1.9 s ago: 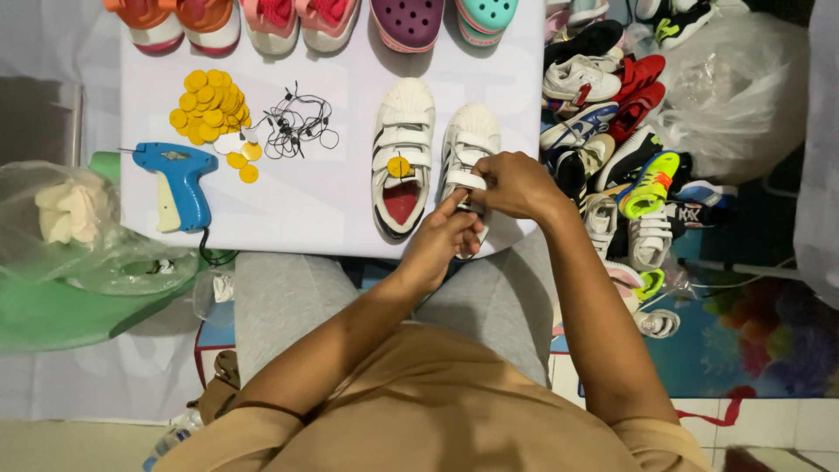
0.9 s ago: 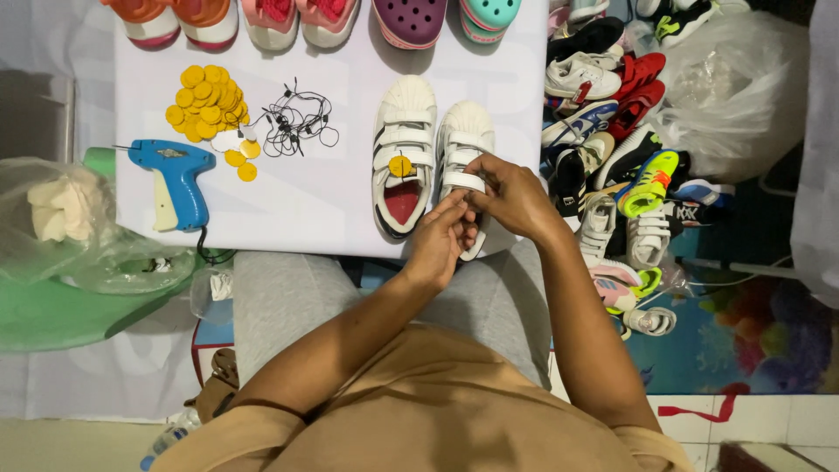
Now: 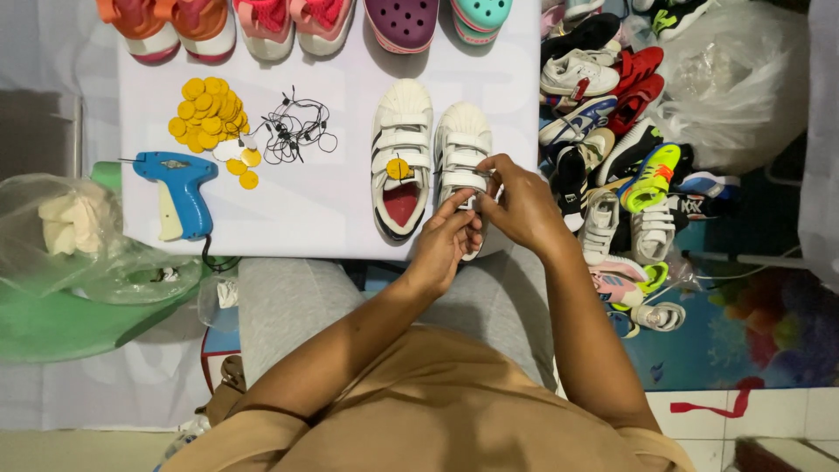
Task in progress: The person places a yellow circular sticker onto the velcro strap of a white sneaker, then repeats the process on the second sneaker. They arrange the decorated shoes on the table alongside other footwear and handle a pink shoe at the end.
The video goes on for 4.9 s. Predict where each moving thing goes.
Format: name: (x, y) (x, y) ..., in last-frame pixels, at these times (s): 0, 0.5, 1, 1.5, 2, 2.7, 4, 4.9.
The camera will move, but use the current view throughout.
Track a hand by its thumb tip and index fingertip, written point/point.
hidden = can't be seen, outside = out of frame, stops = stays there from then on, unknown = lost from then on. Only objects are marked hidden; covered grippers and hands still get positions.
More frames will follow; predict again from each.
left hand: (471, 212)/(472, 189) (476, 212)/(472, 189) (475, 210)/(466, 184) (475, 216)/(471, 186) (468, 210)/(471, 193) (459, 197)/(468, 193) (458, 197)/(455, 196) (458, 221)/(453, 219)
right hand: (486, 204)/(482, 170) (481, 202)/(477, 178) (481, 202)/(479, 182) (480, 204)/(481, 183) (505, 201)/(490, 162) (492, 205)/(471, 185) (505, 204)/(506, 180) (473, 227)/(469, 219)

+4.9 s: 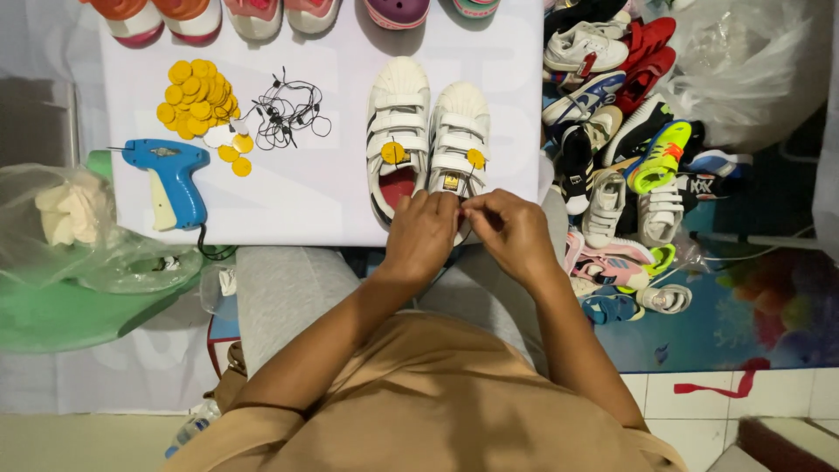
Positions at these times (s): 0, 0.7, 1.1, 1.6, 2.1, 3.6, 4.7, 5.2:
round yellow sticker tag: (476, 159) (476, 159) (476, 159) (476, 159) (478, 160) (473, 180) (468, 166) (468, 166)
left hand: (456, 209)/(451, 207) (452, 228)/(452, 214) (456, 228)/(471, 202) (456, 232)/(462, 225) (451, 231)/(456, 227) (456, 227)/(462, 219) (460, 230)/(462, 217) (447, 193)/(451, 174)
right hand: (471, 216)/(467, 207) (470, 227)/(465, 206) (466, 233)/(466, 223) (493, 217)/(483, 201) (483, 165)/(483, 154) (479, 184)/(478, 183) (467, 190)/(462, 180) (472, 186)/(475, 162)

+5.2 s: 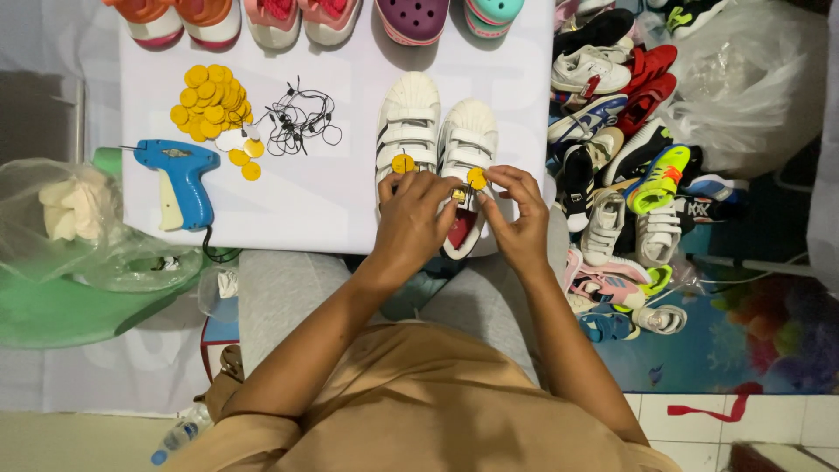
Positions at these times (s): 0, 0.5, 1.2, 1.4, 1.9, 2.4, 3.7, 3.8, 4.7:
white velcro sneaker with black stripes: (467, 168) (468, 168) (471, 169) (472, 171) (472, 178) (479, 184) (462, 179) stops
white velcro sneaker with black stripes: (408, 148) (408, 148) (408, 148) (408, 148) (414, 156) (420, 171) (405, 174) stops
left hand: (454, 203)/(460, 184) (456, 204)/(463, 183) (448, 202)/(447, 195) (420, 205)/(420, 204) (400, 215)/(383, 167) (400, 239)/(377, 201) (425, 256)/(413, 208) (426, 256)/(413, 209) (420, 254)/(418, 231)
right hand: (480, 196)/(484, 173) (480, 196)/(485, 172) (481, 203)/(502, 176) (473, 222)/(503, 190) (473, 223)/(494, 197) (482, 223)/(505, 199) (482, 231)/(494, 199) (479, 237)/(491, 201) (459, 264)/(486, 223)

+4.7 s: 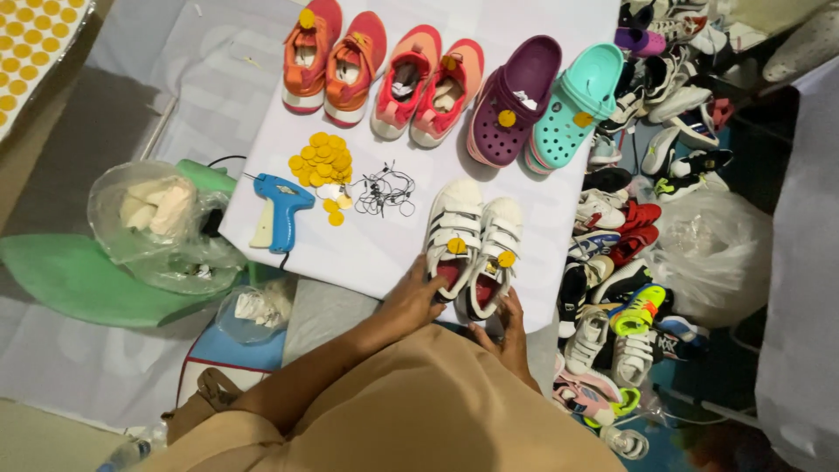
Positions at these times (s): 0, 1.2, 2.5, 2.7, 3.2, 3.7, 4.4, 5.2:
white velcro sneaker with black stripes: (496, 257) (441, 221) (441, 221) (441, 221) (441, 221) (461, 228) (470, 238) (470, 238)
white velcro sneaker with black stripes: (454, 239) (422, 210) (422, 210) (422, 210) (422, 210) (423, 215) stops
left hand: (442, 307)/(445, 287) (373, 280)/(371, 254) (374, 289)/(375, 262) (379, 291)/(382, 262) (391, 299)/(404, 251) (403, 300)/(411, 266) (400, 296)/(407, 258) (405, 92)/(404, 88)
right hand: (468, 326)/(501, 296) (381, 100)/(401, 52) (409, 97)/(436, 57) (410, 124)/(427, 81) (483, 285)/(517, 253) (426, 303)/(458, 264) (474, 297)/(483, 273) (450, 107)/(456, 105)

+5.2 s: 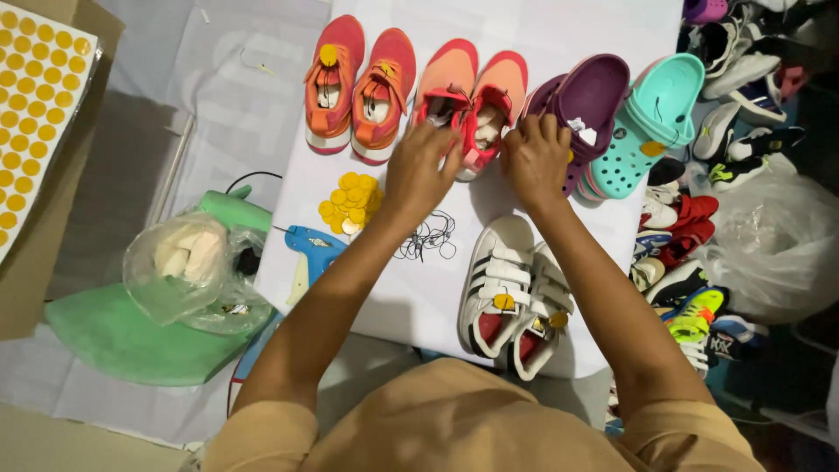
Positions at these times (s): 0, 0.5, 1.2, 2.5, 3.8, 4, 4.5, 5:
left hand: (460, 145)/(459, 140) (464, 108)/(461, 109) (487, 125)/(481, 129) (428, 134)/(425, 126) (452, 97)/(462, 89) (457, 100)/(459, 97) (440, 130)/(448, 118) (452, 309)/(459, 286)
right hand: (505, 141)/(513, 141) (515, 129)/(521, 127) (515, 122)/(518, 125) (484, 110)/(483, 104) (577, 255)/(583, 234) (576, 254)/(582, 234) (576, 252)/(579, 235) (581, 295)/(590, 275)

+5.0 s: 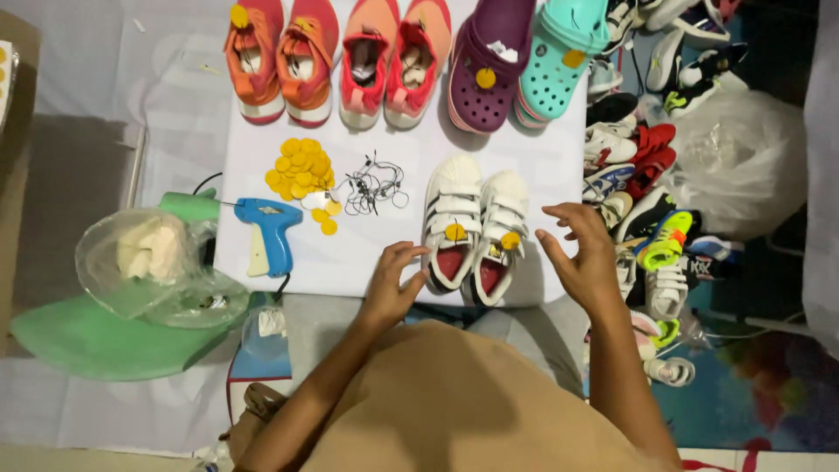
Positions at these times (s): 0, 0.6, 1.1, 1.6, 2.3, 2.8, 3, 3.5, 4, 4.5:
white velcro sneaker with black stripes: (499, 236) (498, 253) (484, 259) (479, 258) (485, 263) (474, 248) (460, 251) (448, 245) (382, 21) (392, 41)
white velcro sneaker with black stripes: (451, 222) (459, 251) (446, 241) (439, 234) (523, 220) (511, 216) (504, 229) (503, 231) (443, 23) (436, 34)
round yellow sticker tag: (510, 240) (507, 253) (483, 261) (478, 262) (485, 250) (478, 243) (464, 247) (444, 226) hidden hidden
left hand: (427, 276)/(429, 251) (453, 289)/(439, 288) (452, 286)/(428, 270) (434, 279)/(425, 269) (476, 204)/(481, 199) (438, 293)/(432, 269) (474, 293)/(447, 266) (461, 285)/(427, 247) (367, 49)/(351, 20) (393, 48)/(364, 39)
right hand: (540, 231)/(545, 209) (489, 296)/(521, 258) (459, 334)/(493, 276) (460, 333)/(488, 279) (539, 261)/(548, 233) (525, 263)/(552, 218) (511, 277)/(541, 233) (502, 286)/(528, 249) (432, 89)/(475, 63) (418, 92)/(470, 70)

